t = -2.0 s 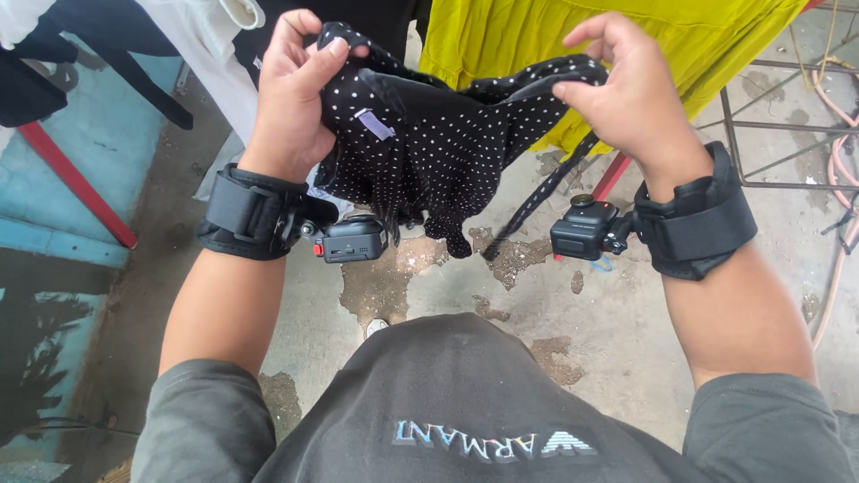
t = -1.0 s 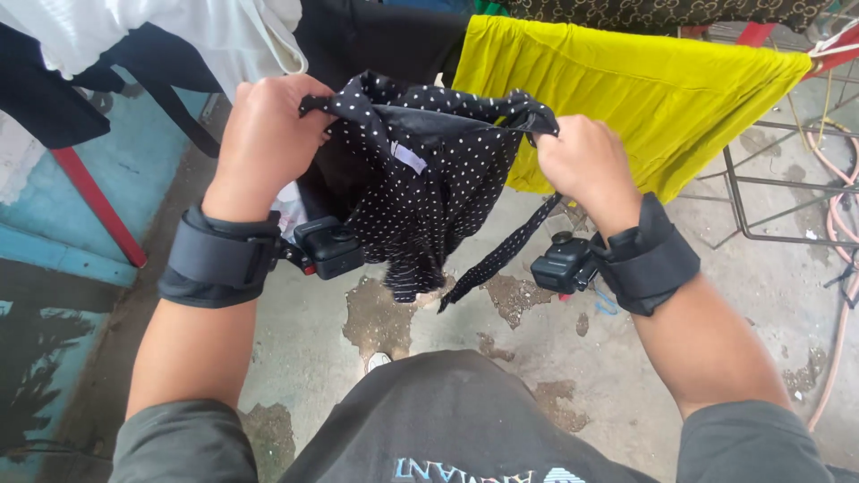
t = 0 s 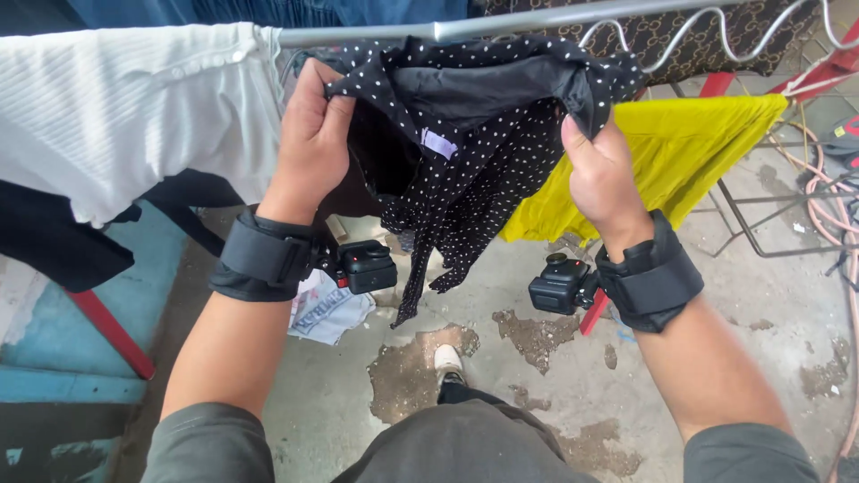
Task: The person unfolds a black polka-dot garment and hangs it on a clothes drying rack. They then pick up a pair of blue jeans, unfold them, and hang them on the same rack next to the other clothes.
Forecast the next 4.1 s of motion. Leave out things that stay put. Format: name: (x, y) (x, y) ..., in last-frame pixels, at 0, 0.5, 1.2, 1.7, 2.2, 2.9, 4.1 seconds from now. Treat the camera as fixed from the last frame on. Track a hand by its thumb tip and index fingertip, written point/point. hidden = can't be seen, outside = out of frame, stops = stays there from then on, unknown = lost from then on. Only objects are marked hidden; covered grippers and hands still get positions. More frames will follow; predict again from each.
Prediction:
black polka-dot garment: (463, 148) (455, 52) (457, 79) (448, 76) (452, 73) (448, 87) (465, 80)
left hand: (349, 85)/(352, 93) outside (414, 69)/(438, 51) outside outside (427, 122)/(395, 127) (431, 57)/(430, 13)
right hand: (570, 119)/(559, 89) (522, 20)/outside (490, 35)/(511, 19) (495, 37)/(517, 31) (493, 38)/(514, 28) (493, 39)/(520, 8) (511, 40)/(531, 8)

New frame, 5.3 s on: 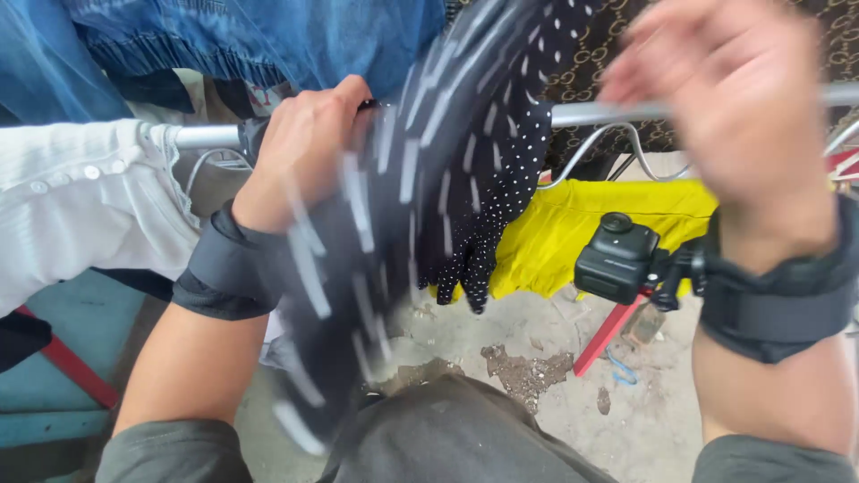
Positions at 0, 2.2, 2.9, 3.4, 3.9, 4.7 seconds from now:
black polka-dot garment: (450, 174) hidden (383, 170) (391, 184) (393, 188) (416, 188)
right hand: (643, 35)/(620, 71) (533, 149)/(532, 155) (463, 174)/(456, 142) (466, 227)/(443, 205) (467, 247)/(452, 227) (557, 173)/(553, 176)

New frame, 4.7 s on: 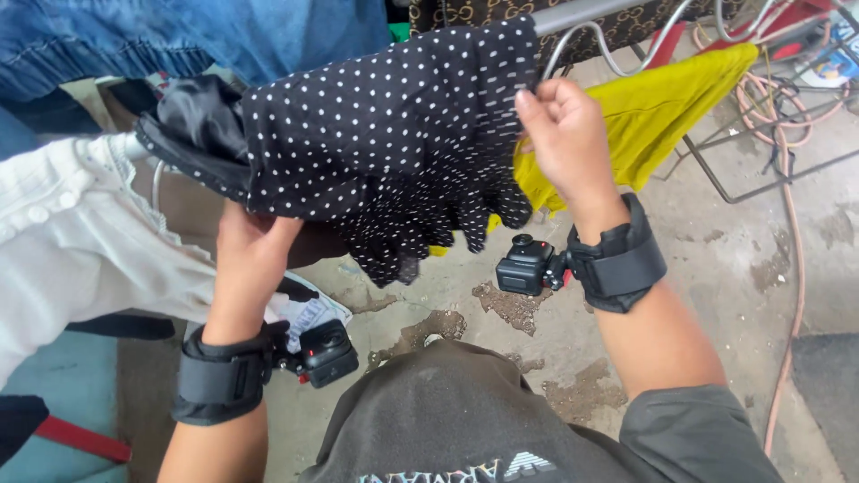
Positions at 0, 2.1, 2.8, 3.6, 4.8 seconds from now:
left hand: (297, 202)/(283, 176) (785, 235)/(782, 230) outside outside outside
right hand: (523, 98)/(519, 102) outside outside outside outside

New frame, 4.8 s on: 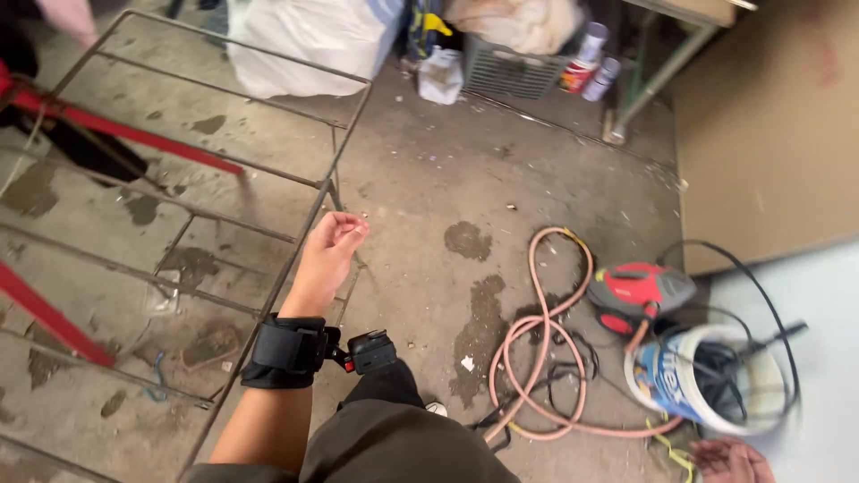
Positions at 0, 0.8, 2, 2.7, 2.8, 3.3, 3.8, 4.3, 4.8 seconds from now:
left hand: (360, 225)/(358, 221) (356, 7)/(354, 8) outside outside outside outside outside outside outside
right hand: (742, 449)/(726, 444) (650, 83)/(640, 87) outside outside outside outside outside outside outside

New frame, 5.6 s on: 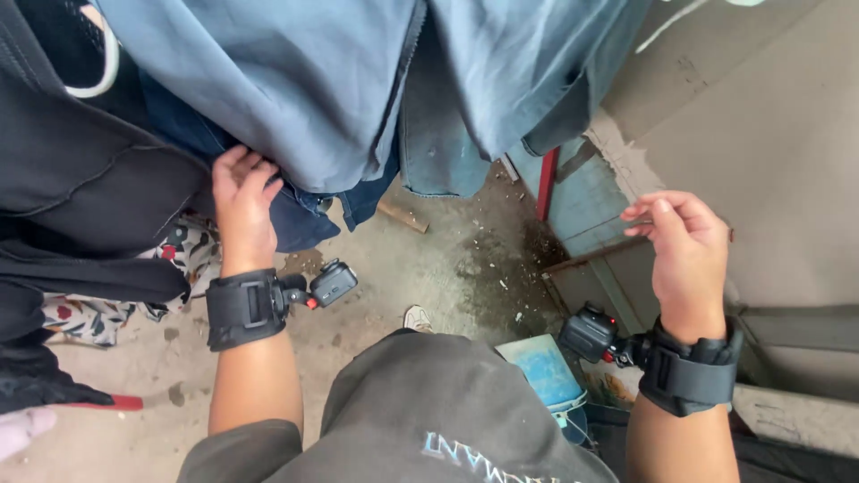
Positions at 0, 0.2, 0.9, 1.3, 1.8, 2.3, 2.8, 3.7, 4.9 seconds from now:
blue jeans: (289, 201) (289, 201) (289, 201) (289, 201) (289, 201) (289, 201) (289, 201) (289, 201) (277, 227)
left hand: (262, 168)/(245, 148) (271, 156)/(251, 129) (300, 222)/(290, 214) (262, 371)/(249, 365) outside outside outside (95, 353)/(111, 338) (204, 200)/(189, 185)
right hand: (654, 207)/(637, 205) (642, 174)/(628, 172) (528, 101)/(510, 100) (415, 199)/(399, 203) (204, 348)/(200, 351) (53, 368)/(39, 360) (36, 251)/(52, 243) (158, 318)/(173, 321) (384, 131)/(393, 102)

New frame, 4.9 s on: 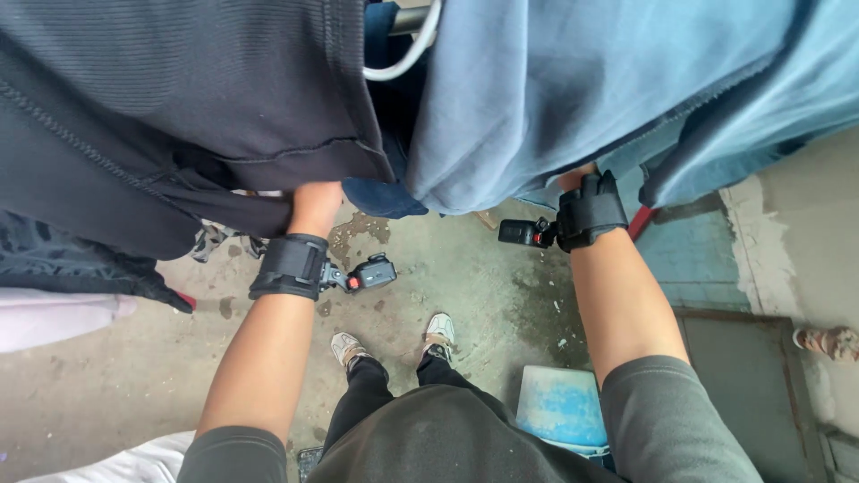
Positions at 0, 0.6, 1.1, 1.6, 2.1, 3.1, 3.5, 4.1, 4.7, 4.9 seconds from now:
blue jeans: (383, 192) (385, 241) (383, 256) (394, 281) (422, 326) (438, 358) (427, 370) (433, 378) outside outside
left hand: (336, 151)/(325, 131) (345, 175)/(325, 148) (343, 194)/(310, 166) (312, 249)/(315, 227) (313, 319)/(326, 314) (340, 379)/(349, 388) (344, 418)/(355, 413) (360, 454)/(362, 463) outside outside
right hand: (536, 131)/(553, 101) (564, 131)/(572, 109) (578, 156)/(563, 152) (578, 219)/(561, 214) (578, 301)/(564, 286) (564, 369)/(549, 352) (561, 403)/(547, 382) (563, 441)/(552, 426) outside outside

